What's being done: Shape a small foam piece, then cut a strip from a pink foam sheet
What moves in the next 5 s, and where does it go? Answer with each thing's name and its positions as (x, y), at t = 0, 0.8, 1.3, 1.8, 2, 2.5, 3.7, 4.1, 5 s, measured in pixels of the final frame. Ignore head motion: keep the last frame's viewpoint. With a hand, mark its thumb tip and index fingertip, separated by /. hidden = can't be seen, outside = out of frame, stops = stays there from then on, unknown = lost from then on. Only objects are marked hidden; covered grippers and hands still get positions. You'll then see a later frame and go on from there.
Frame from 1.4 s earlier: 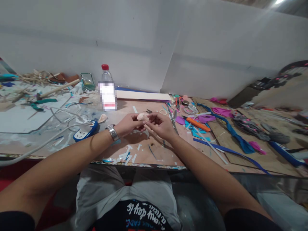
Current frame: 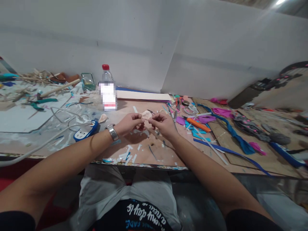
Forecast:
small pale pink foam piece: (147, 116) (145, 115) (145, 117) (145, 117) (146, 117) (146, 120) (150, 123) stops
left hand: (148, 121)/(142, 123) (145, 121)/(143, 121) (145, 122)/(144, 123) (148, 123)/(145, 127) (148, 124)/(143, 130) (145, 126)/(142, 133) (145, 126)/(141, 132) (145, 125)/(146, 134) (148, 124)/(141, 131)
right hand: (148, 120)/(151, 120) (149, 125)/(144, 121) (148, 124)/(145, 124) (148, 124)/(145, 123) (147, 124)/(145, 123) (147, 125)/(148, 119) (144, 129)/(145, 122) (145, 128)/(147, 122) (145, 126)/(145, 124)

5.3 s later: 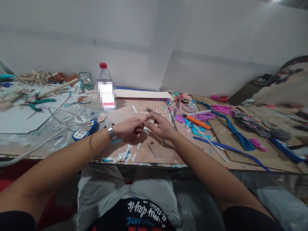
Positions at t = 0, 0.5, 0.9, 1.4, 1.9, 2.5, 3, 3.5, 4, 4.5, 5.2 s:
right hand: (146, 124)/(145, 122) (145, 124)/(145, 118) (146, 122)/(146, 118) (146, 121)/(147, 118) (146, 121)/(146, 119) (145, 125)/(146, 115) (146, 122)/(148, 117) (147, 121)/(149, 115) (145, 125)/(147, 119) (147, 123)/(149, 121) (149, 121)/(148, 117)

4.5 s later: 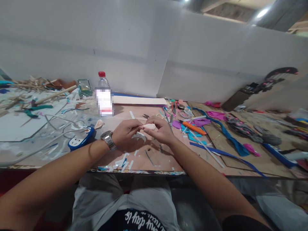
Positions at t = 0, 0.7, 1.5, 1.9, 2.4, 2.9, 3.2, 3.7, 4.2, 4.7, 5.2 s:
small pale pink foam piece: (150, 126) (150, 125) (149, 126) (148, 127) (145, 121) (147, 124) stops
left hand: (143, 127)/(142, 131) (144, 127)/(144, 131) (143, 126)/(141, 132) (144, 128)/(143, 129) (142, 120)/(138, 128) (144, 126)/(143, 128) (144, 125)/(143, 127) (145, 127)/(142, 126) (145, 128)/(143, 127) stops
right hand: (144, 129)/(146, 128) (145, 127)/(145, 123) (143, 129)/(145, 127) (143, 129)/(145, 130) (143, 129)/(144, 117) (145, 127)/(142, 123) (144, 127)/(142, 123) (144, 128)/(142, 124) stops

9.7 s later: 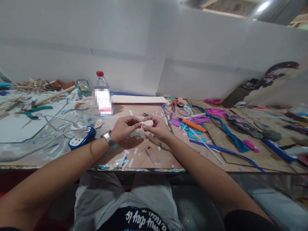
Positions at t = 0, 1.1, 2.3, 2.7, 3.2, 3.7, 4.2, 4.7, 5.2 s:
small pale pink foam piece: (148, 123) (147, 123) (147, 122) (140, 110) (140, 113) (141, 120) (148, 123) (147, 121) (147, 116)
left hand: (142, 124)/(141, 124) (142, 124)/(141, 126) (142, 124)/(141, 125) (139, 118)/(137, 121) (139, 123)/(136, 126) (141, 128)/(141, 129) (144, 129)/(142, 129) (144, 124)/(142, 126) (145, 138)/(145, 138)
right hand: (142, 127)/(143, 121) (142, 128)/(143, 121) (142, 129)/(142, 118) (142, 130)/(143, 115) (144, 123)/(142, 121) (146, 124)/(144, 124) (142, 130)/(142, 123) (143, 125)/(143, 119) (145, 118)/(144, 118)

